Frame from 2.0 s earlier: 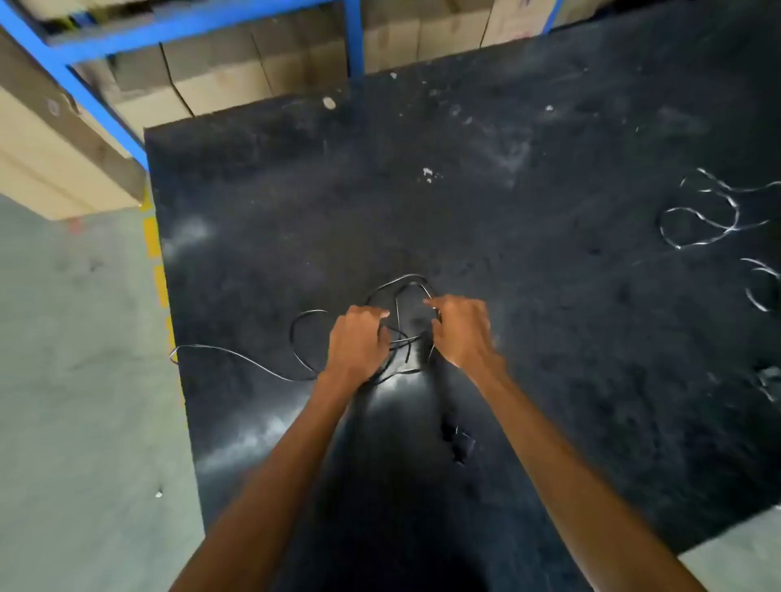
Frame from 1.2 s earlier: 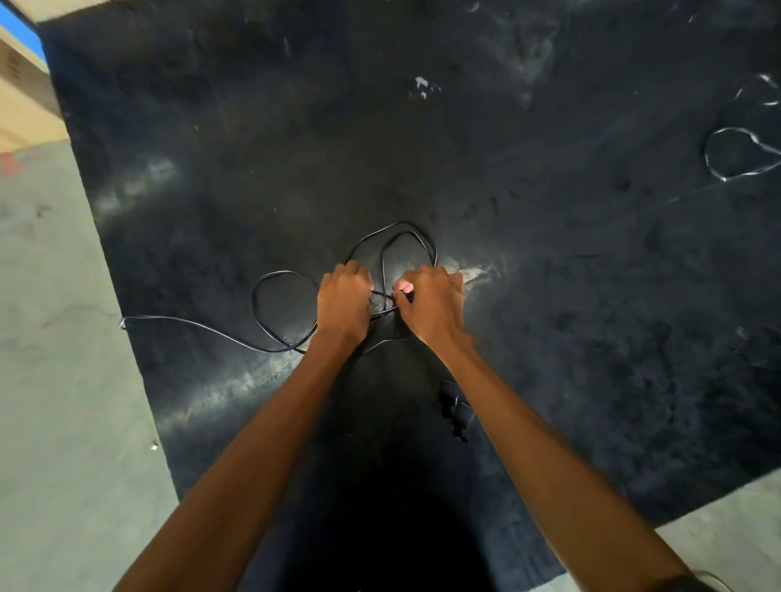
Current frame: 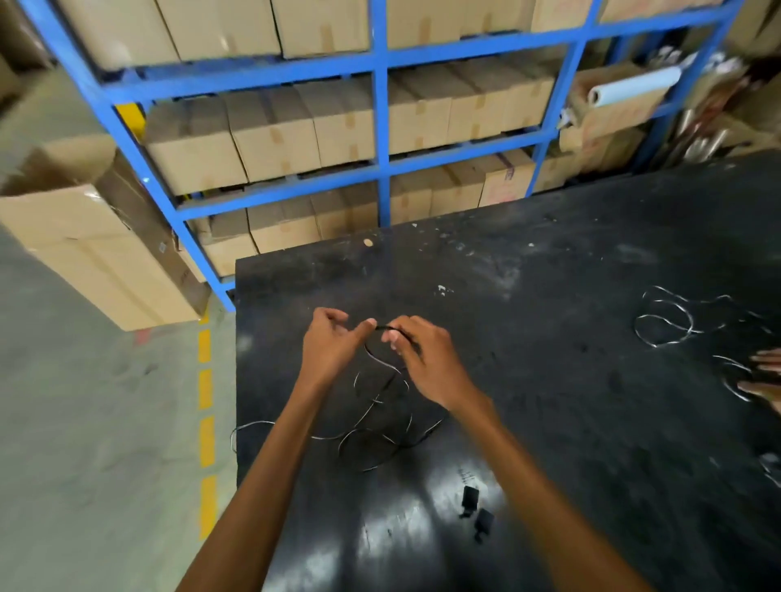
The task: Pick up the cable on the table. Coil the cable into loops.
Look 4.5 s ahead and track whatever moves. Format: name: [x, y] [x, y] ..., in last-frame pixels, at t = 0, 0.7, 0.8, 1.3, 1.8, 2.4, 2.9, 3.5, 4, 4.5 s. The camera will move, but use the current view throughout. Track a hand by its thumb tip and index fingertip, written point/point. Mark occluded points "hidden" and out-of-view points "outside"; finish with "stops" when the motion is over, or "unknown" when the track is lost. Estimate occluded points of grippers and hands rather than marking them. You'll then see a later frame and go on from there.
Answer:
thin black cable: [378, 409] [370, 445] [362, 444] [355, 418] [408, 402] [222, 250] [231, 260] [130, 228] [145, 185] outside
left hand: [368, 316]/[350, 320] [288, 222]/[344, 218] [260, 200]/[325, 188] [78, 113]/[94, 159] [227, 219]/[277, 216] [34, 52]/[115, 35] [215, 210]/[290, 198] [47, 122]/[114, 118] [131, 167]/[235, 173] outside/[7, 43]
right hand: [392, 331]/[385, 337] [349, 247]/[334, 251] [336, 254]/[316, 272] [326, 308]/[318, 308] [275, 10]/[284, 51] [240, 251]/[279, 300] [164, 81]/[179, 80] [199, 307]/[221, 320] [140, 97]/[170, 98] [143, 318]/[148, 322]

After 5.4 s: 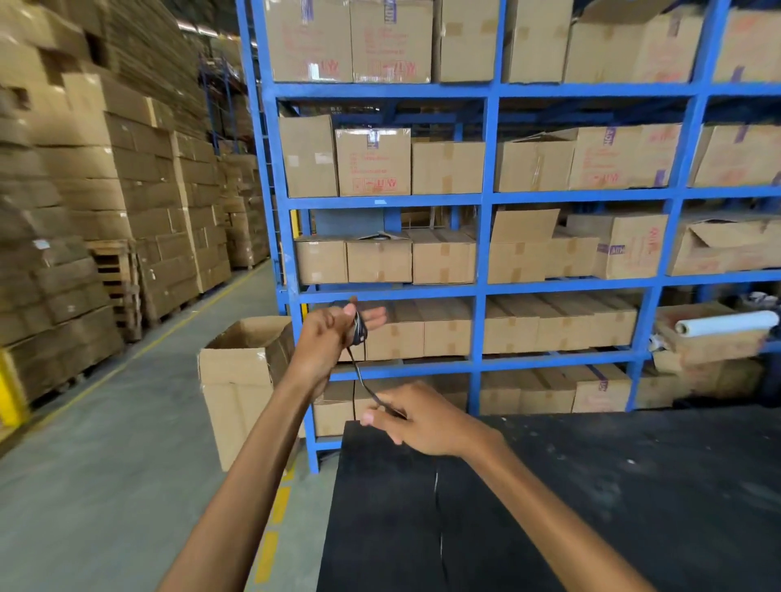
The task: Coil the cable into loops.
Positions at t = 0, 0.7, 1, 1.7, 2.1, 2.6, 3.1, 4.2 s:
thin black cable: [356, 336] [372, 320] [326, 320] [359, 283] [322, 323] [370, 300] [299, 286] [318, 280]
left hand: [354, 306]/[377, 339] [370, 299]/[407, 305] [317, 284]/[343, 298] [352, 261]/[380, 278] [329, 305]/[348, 321] [365, 284]/[388, 305] [290, 263]/[312, 273] [300, 247]/[329, 254]
right hand: [364, 409]/[379, 426] [397, 316]/[395, 345] [351, 405]/[364, 424] [388, 311]/[378, 326] [360, 372]/[384, 388] [398, 290]/[392, 299] [363, 379]/[378, 392] [362, 349]/[369, 365]

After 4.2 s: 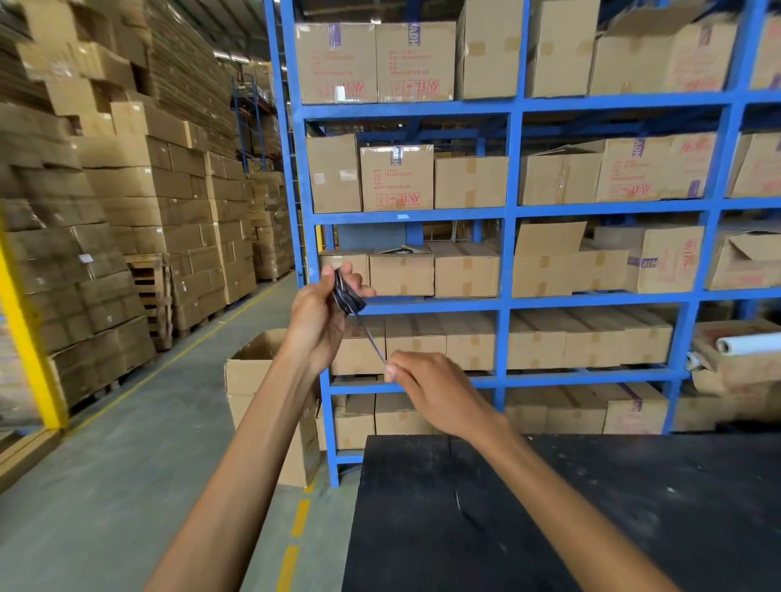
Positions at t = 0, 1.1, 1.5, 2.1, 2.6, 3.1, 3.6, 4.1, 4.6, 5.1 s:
thin black cable: [348, 297] [358, 286] [346, 316] [379, 304] [327, 318] [387, 355] [366, 349] [404, 369] [348, 362] [374, 386]
left hand: [331, 265]/[359, 271] [343, 255]/[370, 266] [346, 292]/[355, 314] [378, 284]/[397, 307] [340, 315]/[346, 327] [395, 331]/[402, 366] [373, 339]/[380, 360] [405, 349]/[417, 379] [362, 357]/[359, 380] [375, 361]/[379, 399]
right hand: [390, 366]/[396, 381] [392, 356]/[394, 378] [400, 362]/[408, 385] [429, 289]/[437, 310] [395, 348]/[411, 363] [431, 334]/[425, 345] [410, 385]/[432, 405] [441, 362]/[459, 381] [396, 403]/[417, 414] [417, 375]/[430, 376]

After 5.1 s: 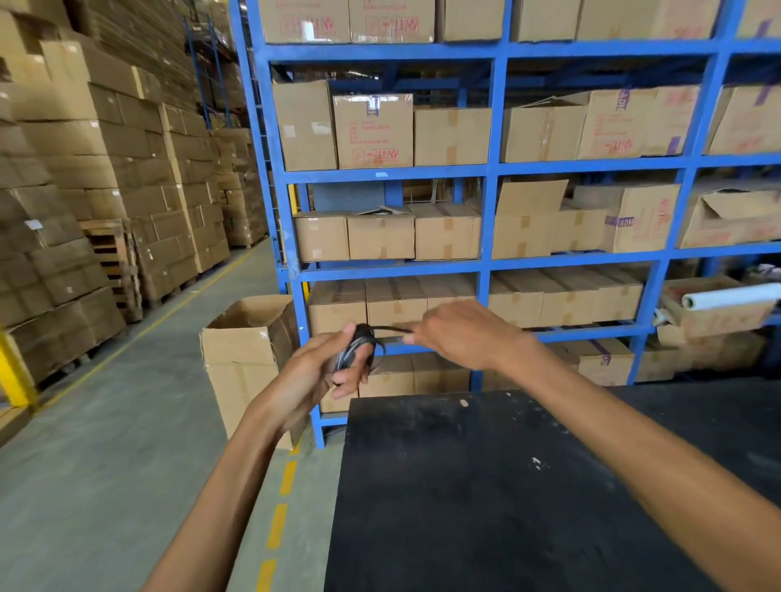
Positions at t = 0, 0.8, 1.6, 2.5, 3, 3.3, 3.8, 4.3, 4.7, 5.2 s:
thin black cable: [356, 349] [321, 340] [377, 404] [392, 426] [391, 431] [390, 432] [397, 424] [421, 414] [431, 440] outside
left hand: [357, 323]/[362, 363] [319, 323]/[337, 326] [357, 347]/[397, 420] [357, 365]/[388, 446] [366, 386]/[401, 438] [361, 386]/[394, 428] [352, 368]/[387, 393] [419, 405]/[411, 416] [429, 428]/[420, 440] [469, 581]/[451, 585]
right hand: [402, 337]/[415, 337] [388, 402]/[374, 400] [384, 383]/[379, 381] [408, 414]/[386, 386] [409, 416]/[390, 390] [410, 417]/[395, 387] [416, 413]/[407, 382] [441, 399]/[428, 372] [447, 422]/[431, 401] outside

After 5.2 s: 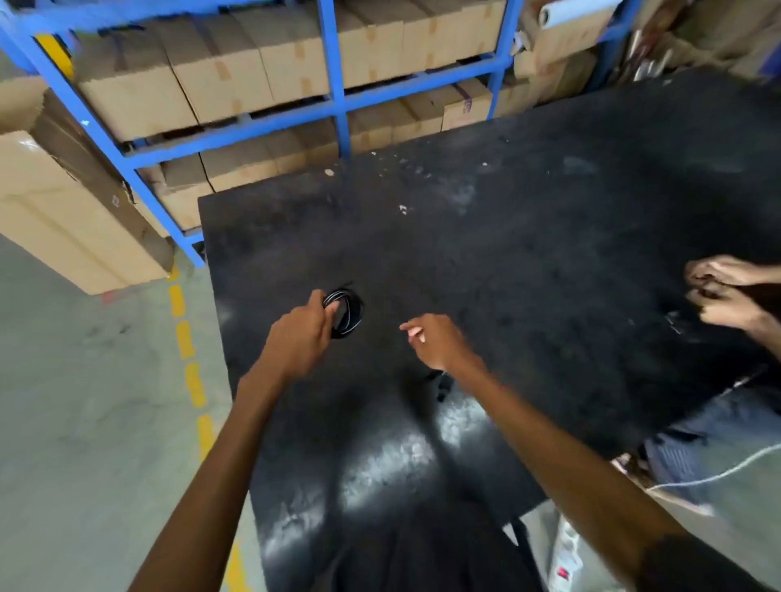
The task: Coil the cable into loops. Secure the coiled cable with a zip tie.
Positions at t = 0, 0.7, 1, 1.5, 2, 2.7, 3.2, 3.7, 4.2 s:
thin black cable: [342, 312] [362, 360] [356, 354] [331, 348] [333, 358] [323, 364] [319, 370] [318, 388] [315, 390]
short black tie strap: [444, 387] [442, 401] [391, 329] [347, 310] [333, 320] [313, 340] [310, 348] [311, 363] [304, 368]
left hand: [334, 303]/[321, 313] [357, 349]/[343, 363] [352, 343]/[337, 352] [324, 341]/[313, 350] [324, 349]/[324, 335] [313, 354]/[316, 352] [308, 359]/[312, 363] [304, 369]/[302, 397] [299, 366]/[314, 388]
right hand: [415, 335]/[403, 329] [445, 394]/[449, 390] [394, 331]/[399, 326] [342, 322]/[337, 319] [344, 317]/[317, 331] [328, 373]/[316, 338] [327, 374]/[312, 344] [320, 369]/[315, 353] [317, 366]/[312, 353]

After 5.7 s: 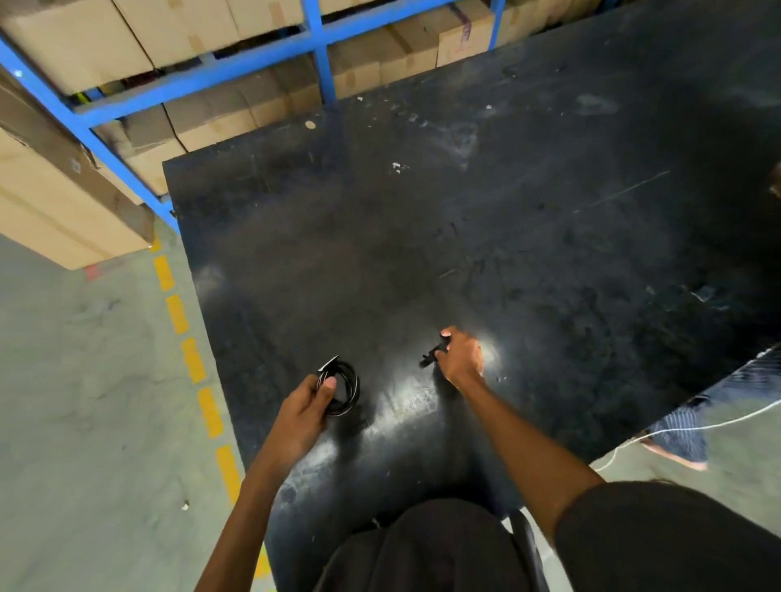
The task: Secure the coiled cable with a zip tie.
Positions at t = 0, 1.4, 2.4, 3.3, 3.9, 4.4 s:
thin black cable: [338, 388] [284, 348] [324, 371] [326, 375] [311, 370] [302, 328]
short black tie strap: [328, 365] [259, 342] [308, 395] [310, 398] [294, 391] hidden
short black tie strap: [433, 353] [304, 329] [313, 343] [312, 356] [284, 354] [274, 323]
left hand: [332, 379]/[330, 399] [268, 350]/[290, 353] [303, 353]/[299, 376] [303, 357]/[308, 380] [289, 350]/[289, 371] [281, 329]/[272, 361]
right hand: [440, 350]/[444, 334] [296, 349]/[306, 327] [325, 384]/[316, 341] [320, 356]/[322, 340] [309, 347]/[311, 345] [316, 312]/[320, 315]

